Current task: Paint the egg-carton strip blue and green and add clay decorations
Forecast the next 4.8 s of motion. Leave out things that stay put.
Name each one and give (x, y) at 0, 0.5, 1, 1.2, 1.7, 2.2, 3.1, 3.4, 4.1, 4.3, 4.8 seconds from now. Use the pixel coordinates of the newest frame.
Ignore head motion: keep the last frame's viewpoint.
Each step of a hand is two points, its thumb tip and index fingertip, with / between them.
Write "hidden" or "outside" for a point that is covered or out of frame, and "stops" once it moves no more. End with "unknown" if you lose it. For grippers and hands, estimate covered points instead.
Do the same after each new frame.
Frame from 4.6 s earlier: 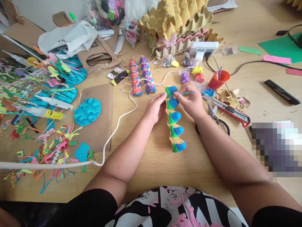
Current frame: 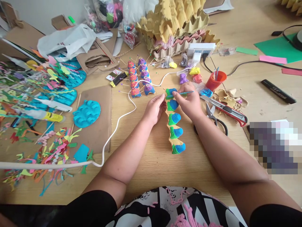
blue and green egg-carton strip: (174, 119) (174, 119) (174, 119) (172, 119) (167, 116) (168, 117) (163, 119) stops
thin blue sculpting tool: (183, 93) (182, 94) (184, 93) (190, 89) (186, 92) (183, 95) (183, 98) (182, 98) stops
left hand: (167, 91)/(168, 97) (167, 92)/(168, 97) (169, 92)/(168, 97) (168, 91)/(167, 97) (161, 86)/(164, 93) (160, 86)/(166, 93) (158, 85)/(169, 94) (158, 86)/(169, 94) (158, 86)/(169, 95) (159, 86)/(170, 94) (161, 86)/(168, 93)
right hand: (170, 92)/(179, 96) (170, 93)/(177, 96) (172, 91)/(179, 95) (182, 83)/(183, 90) (176, 87)/(174, 95) (173, 94)/(175, 94) (173, 96)/(172, 98) (170, 99)/(171, 97) (169, 100)/(170, 98) (169, 99)/(171, 99) (169, 99)/(172, 101)

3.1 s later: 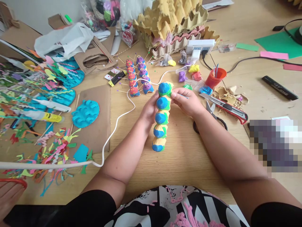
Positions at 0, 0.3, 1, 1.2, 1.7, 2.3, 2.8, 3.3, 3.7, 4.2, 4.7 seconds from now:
blue and green egg-carton strip: (162, 117) (162, 117) (160, 117) (161, 117) (161, 117) (165, 118) (174, 117) (176, 118) (175, 117) stops
thin blue sculpting tool: (182, 96) (181, 96) (179, 96) (179, 96) (179, 96) (181, 96) (183, 94) (182, 92) (183, 88) (183, 84) (184, 86)
left hand: (157, 83)/(168, 92) (156, 84)/(168, 92) (156, 84)/(168, 93) (158, 84)/(168, 92) (159, 84)/(167, 91) (159, 84)/(167, 92) (166, 91)/(164, 93) (168, 91)/(165, 95) (163, 87)/(167, 94) stops
right hand: (171, 94)/(171, 96) (169, 97)/(170, 95) (168, 98)/(169, 97) (167, 97)/(170, 98) (167, 97)/(171, 99) (168, 94)/(171, 97) (173, 92)/(173, 93) (174, 91)/(173, 93) (175, 88)/(173, 89) (188, 76)/(181, 78) (178, 86)/(175, 86)

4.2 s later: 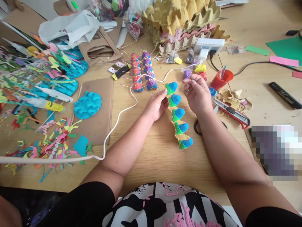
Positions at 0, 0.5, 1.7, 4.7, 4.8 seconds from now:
thin blue sculpting tool: (189, 83) (190, 85) hidden hidden (186, 91)
left hand: (168, 85)/(170, 90) (168, 85)/(170, 90) (169, 88)/(169, 90) (174, 89)/(170, 96) (174, 89)/(171, 96)
right hand: (194, 76)/(187, 77) (183, 85)/(180, 85) unknown

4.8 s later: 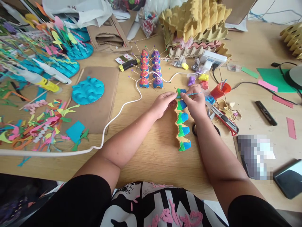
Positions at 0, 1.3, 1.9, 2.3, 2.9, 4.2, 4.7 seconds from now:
blue and green egg-carton strip: (182, 119) (182, 120) (182, 120) (182, 120) (181, 119) (176, 115) (174, 115)
thin blue sculpting tool: (191, 95) (198, 94) (197, 94) (197, 94) (196, 93) (192, 95) (191, 95)
left hand: (181, 91)/(177, 97) (181, 92)/(178, 97) (181, 92)/(178, 97) (181, 92)/(178, 97) (179, 91)/(177, 96) (175, 87)/(176, 91) (173, 87)/(175, 91)
right hand: (180, 93)/(187, 97) (186, 89)/(192, 96) (188, 89)/(193, 95) (187, 90)/(192, 96) (186, 91)/(189, 95) (182, 93)/(185, 96) (181, 93)/(182, 95)

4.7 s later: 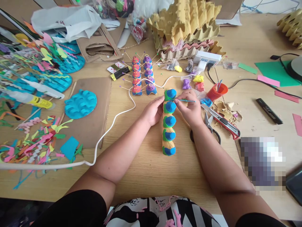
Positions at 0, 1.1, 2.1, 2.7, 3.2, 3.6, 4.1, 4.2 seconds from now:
left hand: (165, 93)/(168, 97) (166, 92)/(169, 97) (165, 93)/(170, 96) (164, 94)/(169, 98) (167, 96)/(169, 99) (167, 99)/(167, 98) stops

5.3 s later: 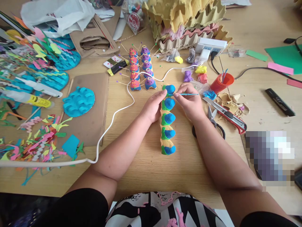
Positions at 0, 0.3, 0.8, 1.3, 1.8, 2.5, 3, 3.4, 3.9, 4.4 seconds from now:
blue and green egg-carton strip: (168, 119) (168, 119) (167, 119) (164, 116) (163, 117) stops
right hand: (172, 94)/(177, 96) (173, 93)/(178, 97) (173, 93)/(178, 97) (175, 92)/(178, 94) (174, 92)/(177, 95) (172, 93)/(176, 96) (173, 93)/(177, 96) (173, 93)/(177, 96) (172, 94)/(177, 96) (177, 90)/(181, 93)

